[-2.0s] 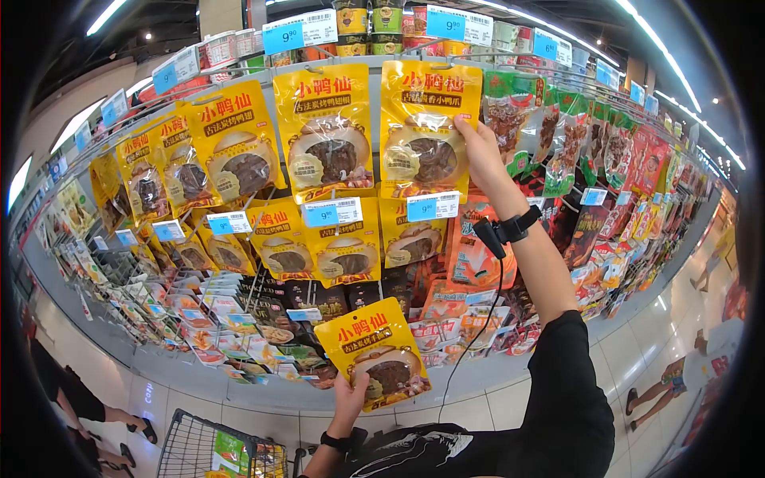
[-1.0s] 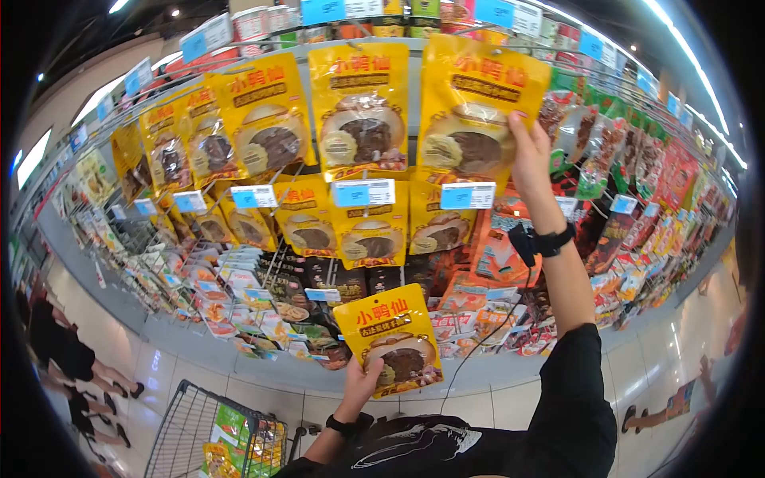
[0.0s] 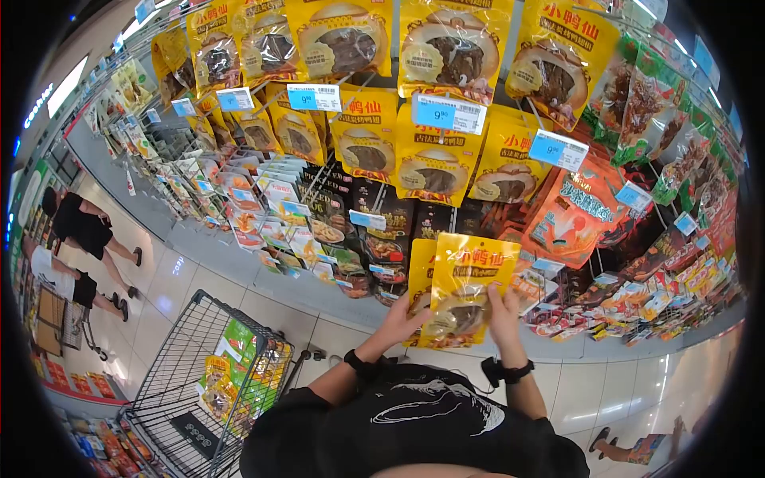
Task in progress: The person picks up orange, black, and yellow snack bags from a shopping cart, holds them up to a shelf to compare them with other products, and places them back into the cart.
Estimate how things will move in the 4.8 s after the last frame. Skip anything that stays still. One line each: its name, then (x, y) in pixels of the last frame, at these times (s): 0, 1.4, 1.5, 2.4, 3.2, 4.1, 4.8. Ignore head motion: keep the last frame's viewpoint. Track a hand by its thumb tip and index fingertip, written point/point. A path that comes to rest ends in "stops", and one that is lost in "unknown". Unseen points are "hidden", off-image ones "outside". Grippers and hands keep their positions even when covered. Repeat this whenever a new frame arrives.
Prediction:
yellow shredded duck snack bag: (420, 287) (378, 284) (365, 283) hidden hidden (222, 241) (171, 276)
yellow duck feet snack bag: (466, 290) (410, 305) (399, 303) (242, 280) (236, 275) (221, 291) (205, 291)
yellow duck feet snack bag: (299, 125) (299, 125) (299, 125) (284, 129) (272, 129) (228, 257) (204, 245)
left hand: (428, 309)/(425, 286) (392, 317)/(391, 300) (379, 315)/(379, 298) (234, 294)/(235, 286) (226, 287)/(228, 283) (208, 297)/(214, 291) (193, 301)/(199, 295)
right hand: (488, 287)/(482, 291) (435, 299)/(429, 293) (424, 296)/(419, 290) (301, 125)/(319, 118) (268, 135)/(273, 130) (220, 258)/(217, 257) (276, 124)/(287, 122)

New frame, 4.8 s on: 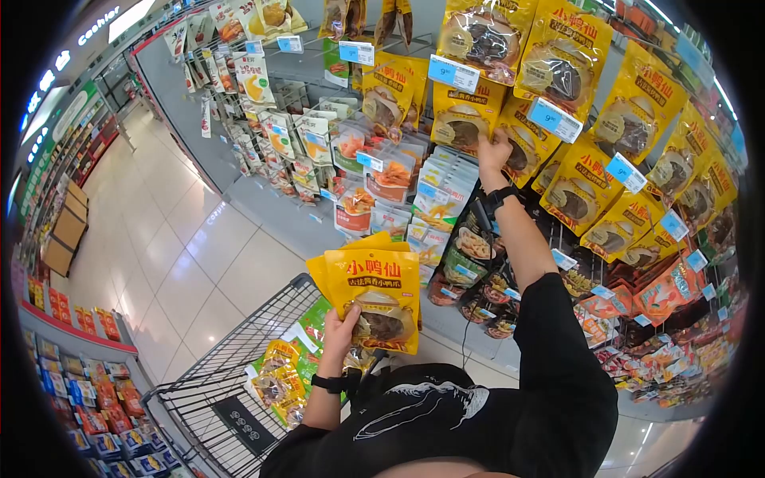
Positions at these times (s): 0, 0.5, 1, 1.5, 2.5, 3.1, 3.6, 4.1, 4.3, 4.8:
yellow shredded duck snack bag: (320, 270) (322, 266) (367, 249) (383, 263) (327, 275) (332, 267) (329, 264) (399, 226) (417, 232) (415, 234)
yellow duck feet snack bag: (375, 299) (378, 299) (365, 300) (379, 308) (385, 310) (387, 305) (385, 304) (396, 288) (406, 293) (397, 284)
yellow duck feet snack bag: (377, 240) (379, 241) (415, 300) (430, 305) (390, 258) (401, 254) (397, 253) (450, 291) (462, 288) (456, 167)
yellow duck feet snack bag: (464, 117) (467, 118) (437, 178) (443, 244) (449, 145) (444, 143) (472, 118) (490, 109) stops
left hand: (357, 308)/(361, 301) (359, 308)/(362, 300) (352, 309)/(354, 299) (368, 314)/(372, 299) (366, 316)/(370, 306) (369, 309)/(374, 299) (368, 309)/(372, 299) (380, 296)/(385, 284) (390, 296)/(395, 286) (378, 291)/(384, 284)
right hand: (485, 131)/(493, 133) (470, 125)/(475, 125) (457, 191)/(454, 175) (462, 254)/(452, 249) (471, 150)/(472, 149) (468, 148)/(467, 144) (490, 121)/(498, 116) (430, 255)/(418, 244) (441, 256)/(429, 238) (474, 158)/(467, 155)

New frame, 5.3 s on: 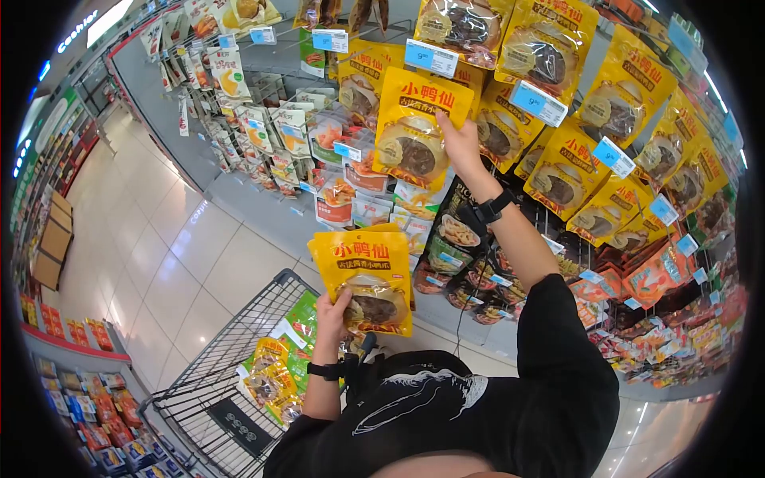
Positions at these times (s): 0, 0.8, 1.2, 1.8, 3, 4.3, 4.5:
yellow shredded duck snack bag: (382, 229) (403, 225) (437, 265) (452, 250) hidden (388, 204) (374, 243)
yellow duck feet snack bag: (366, 282) (383, 274) (397, 259) (403, 253) (341, 265) (343, 283) (356, 294)
yellow duck feet snack bag: (418, 129) (445, 105) (444, 98) stops
left hand: (349, 291)/(352, 283) (364, 283)/(367, 274) (378, 270)/(383, 262) (385, 265)/(388, 254) (326, 283)/(326, 272) (324, 297)/(329, 287) (333, 302)/(338, 292)
right hand: (438, 113)/(433, 113) (457, 94)/(461, 92) (456, 170)/(444, 169) (441, 229)/(431, 219) unknown

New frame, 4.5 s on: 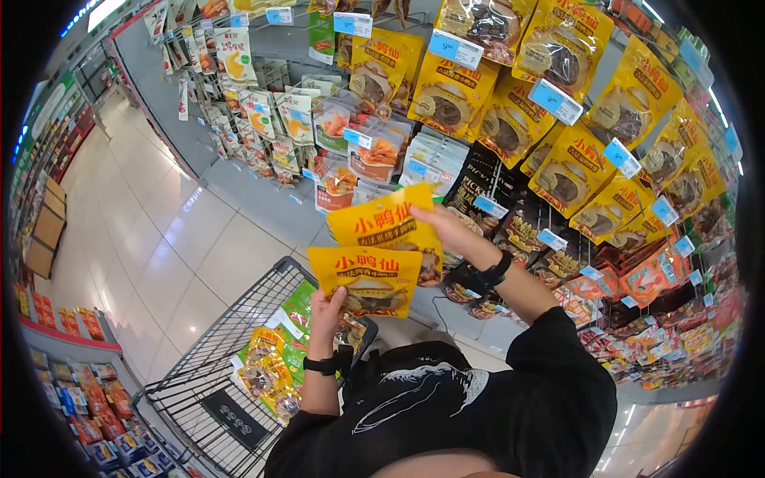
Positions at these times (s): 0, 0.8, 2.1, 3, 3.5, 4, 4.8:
yellow shredded duck snack bag: (388, 229) (462, 244) (447, 236) (441, 242) (458, 270) (463, 287) (521, 296)
yellow duck feet snack bag: (366, 282) (400, 282) (418, 267) (412, 277) (429, 289) (433, 299) (499, 316)
yellow roast duck snack bag: (570, 171) (570, 171) (571, 168) (564, 199) (487, 250) (483, 248) (526, 252)
left hand: (342, 289)/(347, 279) (385, 277)/(394, 269) (406, 269)/(411, 258) (399, 281)/(407, 268) (416, 288)/(420, 270) (426, 294)/(429, 282) (493, 317)/(492, 305)
right hand: (412, 206)/(396, 203) (499, 211)/(482, 206) (578, 185)/(599, 182) (579, 203)/(571, 197) (492, 282)/(482, 276) (560, 262)/(543, 252) (616, 225)/(617, 225)

